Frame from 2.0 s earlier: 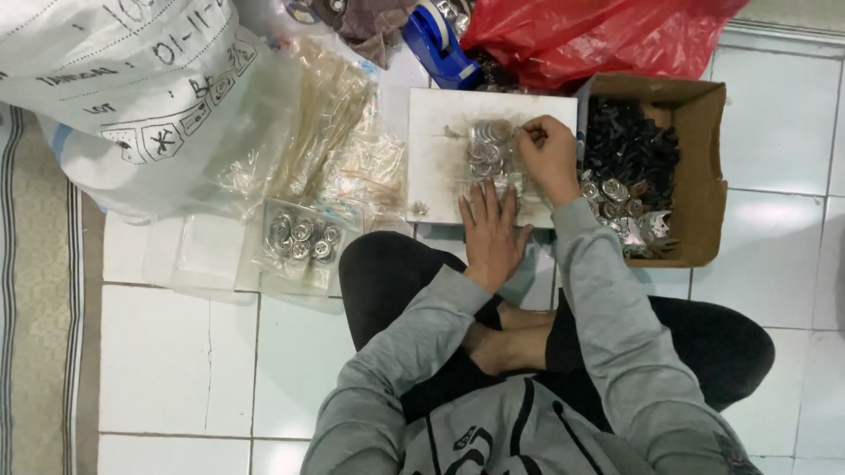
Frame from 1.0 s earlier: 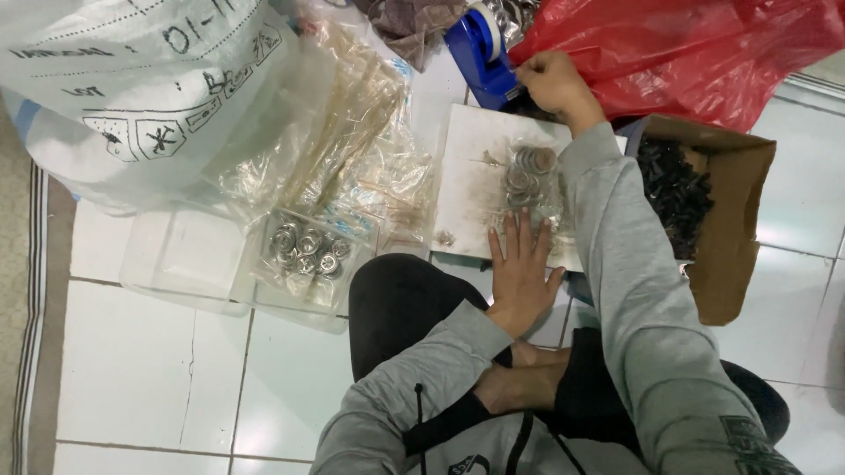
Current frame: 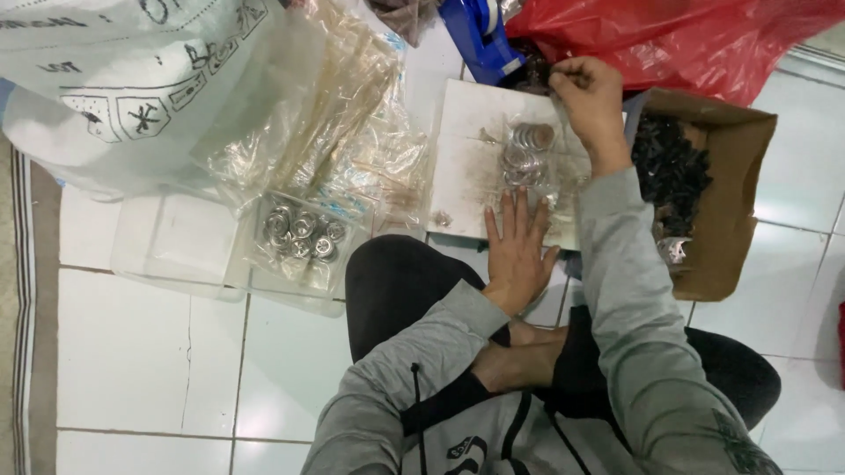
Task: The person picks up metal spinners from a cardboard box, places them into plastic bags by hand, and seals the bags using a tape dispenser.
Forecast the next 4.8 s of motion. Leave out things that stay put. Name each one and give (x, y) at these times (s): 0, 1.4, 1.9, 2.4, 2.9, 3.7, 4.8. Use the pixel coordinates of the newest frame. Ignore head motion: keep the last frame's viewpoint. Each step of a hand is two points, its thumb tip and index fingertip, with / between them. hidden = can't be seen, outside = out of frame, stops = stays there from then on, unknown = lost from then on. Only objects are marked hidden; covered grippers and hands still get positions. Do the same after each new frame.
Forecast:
clear plastic bag filled with metal spinners: (528, 158) (525, 155) (522, 157) (542, 165) (528, 188) (514, 179) (503, 185)
left hand: (559, 247)/(545, 198) (552, 244)/(539, 199) (525, 217)/(527, 197) (536, 165)/(534, 162) (536, 207)/(510, 179) (511, 231)/(528, 191) (473, 212)/(472, 208)
right hand: (553, 76)/(553, 69) (530, 186)/(568, 174) (568, 184)/(570, 178) (572, 210)/(603, 165) (575, 212)/(583, 205) (514, 237)/(534, 196) (534, 184)/(550, 178)

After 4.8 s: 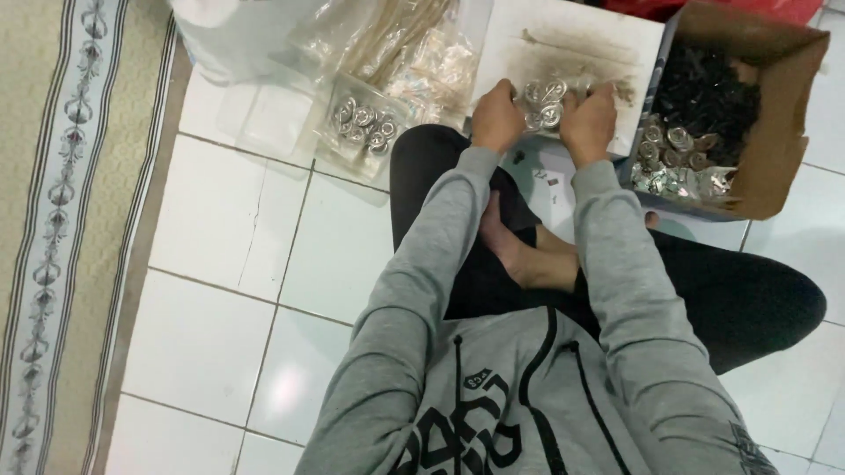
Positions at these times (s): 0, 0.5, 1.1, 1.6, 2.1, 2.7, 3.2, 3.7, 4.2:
clear plastic bag filled with metal spinners: (544, 104) (452, 101) (362, 126) (369, 132) (372, 122) stops
bunch of round metal spinners: hidden hidden hidden hidden hidden hidden (659, 129) (611, 104) (625, 105)
bunch of round metal spinners: hidden hidden hidden hidden hidden hidden hidden (668, 139) (682, 116)
left hand: (512, 109)/(512, 106) (419, 111)/(417, 107) (377, 162)/(365, 154) (423, 153)/(422, 121) (636, 161)/(646, 144) (631, 146)/(638, 139) (672, 117)/(672, 125) (633, 97)/(627, 103) (640, 102)/(638, 108)
right hand: (571, 92)/(588, 91) (465, 84)/(468, 84) (378, 148)/(396, 153) (426, 151)/(425, 128) (671, 153)/(675, 130) (697, 152)/(683, 130) (701, 150)/(683, 116) (663, 133)/(655, 128) (708, 110)/(704, 105)

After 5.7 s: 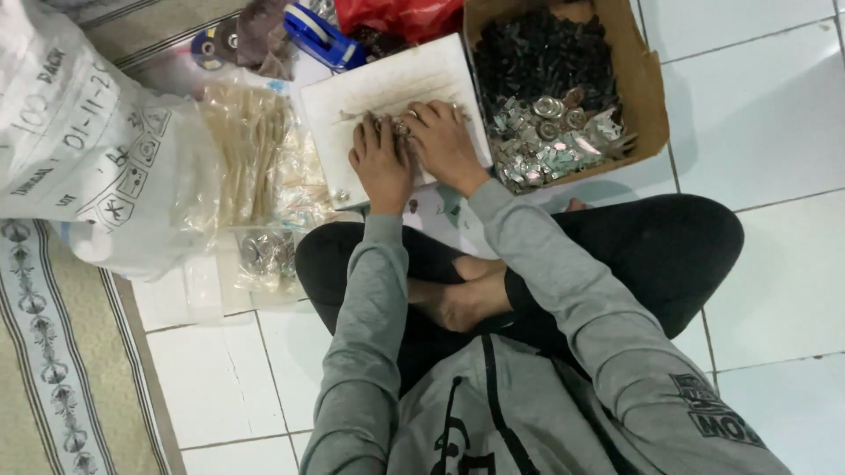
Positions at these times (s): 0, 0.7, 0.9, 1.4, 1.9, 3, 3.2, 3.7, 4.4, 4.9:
bunch of round metal spinners: hidden hidden hidden (576, 99) (552, 113) (444, 129) (410, 135) stops
left hand: (399, 139)/(387, 117) (531, 122)/(548, 99) (539, 111)/(548, 104) (536, 125)/(553, 105) (535, 96)/(548, 79) (431, 136)/(432, 120) (397, 143)/(394, 131) (384, 147)/(369, 116) (526, 124)/(544, 114) (540, 128)/(539, 123)
right hand: (409, 138)/(400, 119) (577, 110)/(578, 82) (581, 108)/(576, 89) (579, 88)/(583, 95) (582, 121)/(573, 129) (441, 124)/(449, 124) (400, 132)/(420, 134) (416, 141)/(411, 115) (548, 105)/(566, 101) (555, 102)/(560, 101)

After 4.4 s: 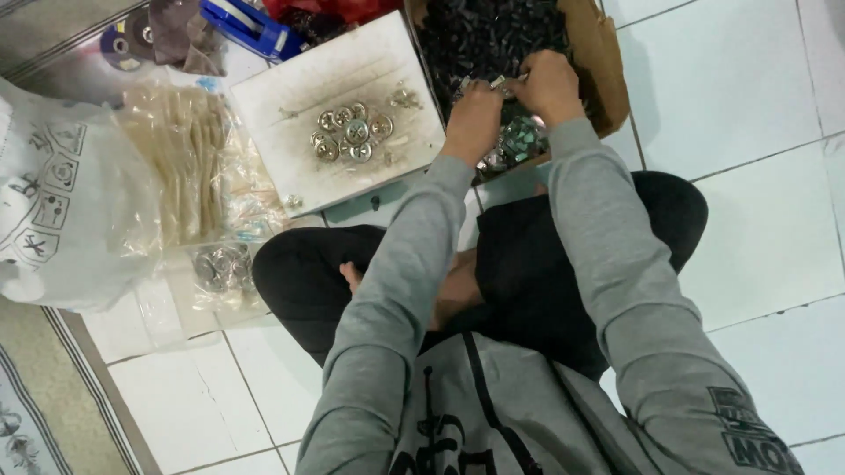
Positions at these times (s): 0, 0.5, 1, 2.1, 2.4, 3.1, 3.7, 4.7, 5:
bunch of round metal spinners: (359, 135) (359, 135) (359, 135) (363, 141) (360, 135) (360, 116) (349, 130) (358, 124) (358, 124)
small bunch of metal spinners: (502, 84) (506, 86) (506, 78) (336, 123) (334, 122) hidden hidden hidden hidden
small clear plastic bag: hidden hidden hidden hidden hidden hidden hidden (203, 214) (331, 204)
left hand: (482, 108)/(500, 97) (497, 110)/(496, 104) (496, 77)/(499, 91) (334, 131)/(338, 127) (310, 133)/(294, 119) (343, 133)/(322, 107) (141, 272)/(114, 231) (188, 217)/(190, 213) (323, 213)/(324, 218)
right hand: (503, 86)/(521, 81) (510, 82)/(515, 80) (510, 78)/(515, 76) (348, 114)/(343, 96) (366, 117)/(364, 86) (345, 145)/(342, 103) (340, 153)/(334, 111) (326, 184)/(320, 164) (348, 196)/(327, 177)

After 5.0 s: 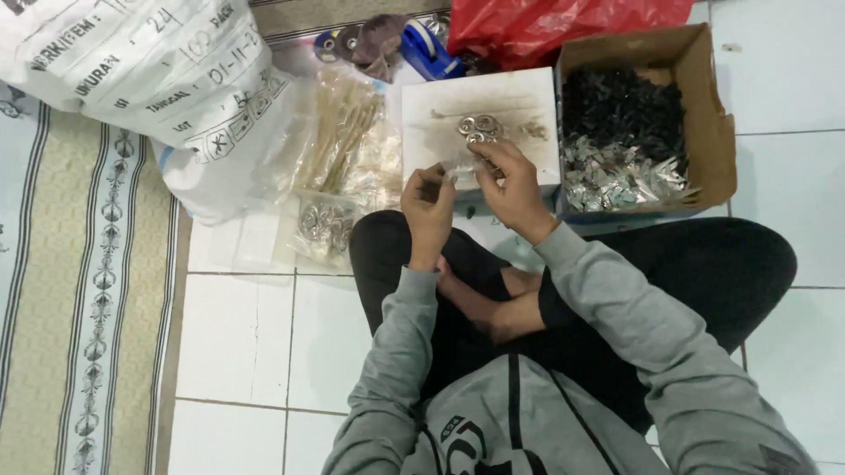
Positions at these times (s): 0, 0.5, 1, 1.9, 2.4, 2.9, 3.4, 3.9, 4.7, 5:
small clear plastic bag: (458, 168) (472, 185) (463, 195) (460, 202) (456, 198) (459, 192) (450, 189) (435, 143) (425, 131) (423, 128)
left hand: (447, 175)/(446, 180) (459, 211)/(454, 184) (463, 218)/(458, 214) (463, 223)/(448, 199) (448, 221)/(445, 212) (446, 213)/(445, 209) (440, 203)/(439, 198) (438, 159)/(434, 158) (440, 150)/(438, 148) (440, 148)/(439, 144)
right hand: (477, 163)/(468, 142) (496, 186)/(497, 175) (482, 213)/(479, 205) (470, 224)/(474, 187) (470, 218)/(472, 192) (484, 199)/(484, 185) (473, 197)/(468, 191) (490, 170)/(496, 145) (484, 150)/(475, 128) (490, 141)/(484, 131)

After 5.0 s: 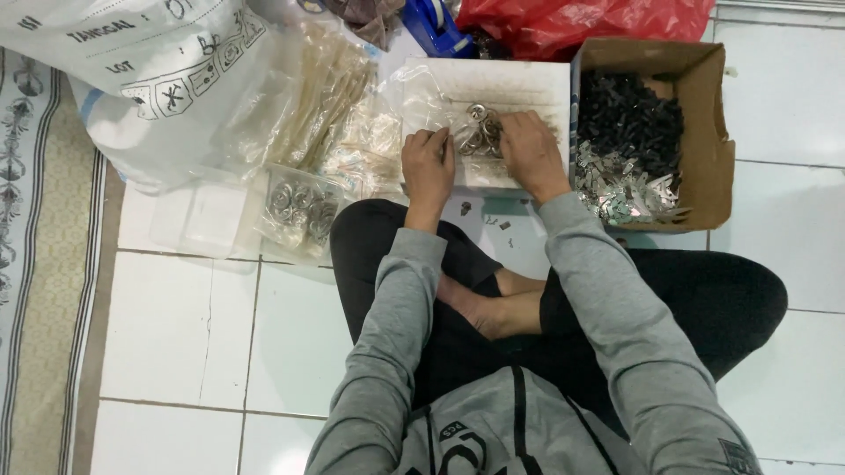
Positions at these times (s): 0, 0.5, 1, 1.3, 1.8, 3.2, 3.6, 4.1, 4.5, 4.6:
small clear plastic bag: (433, 111) (444, 111) (442, 114) (423, 115) (431, 114) (429, 117) (440, 117) (436, 109) (450, 105) (448, 108)
left hand: (450, 137)/(448, 132) (461, 136)/(459, 126) (443, 125)/(446, 115) (441, 128)/(444, 120) (451, 132)/(453, 126) (441, 111)/(443, 95) (463, 128)/(462, 126) (445, 119)/(447, 126) (460, 121)/(456, 118) (461, 120)/(456, 104)
right hand: (503, 135)/(499, 124) (489, 133)/(495, 126) (485, 129)/(473, 119) (463, 158)/(484, 107) (488, 134)/(482, 117) (505, 116)/(501, 99) (476, 133)/(481, 115) (473, 146)/(515, 108) (483, 136)/(491, 114) (490, 138)/(495, 115)

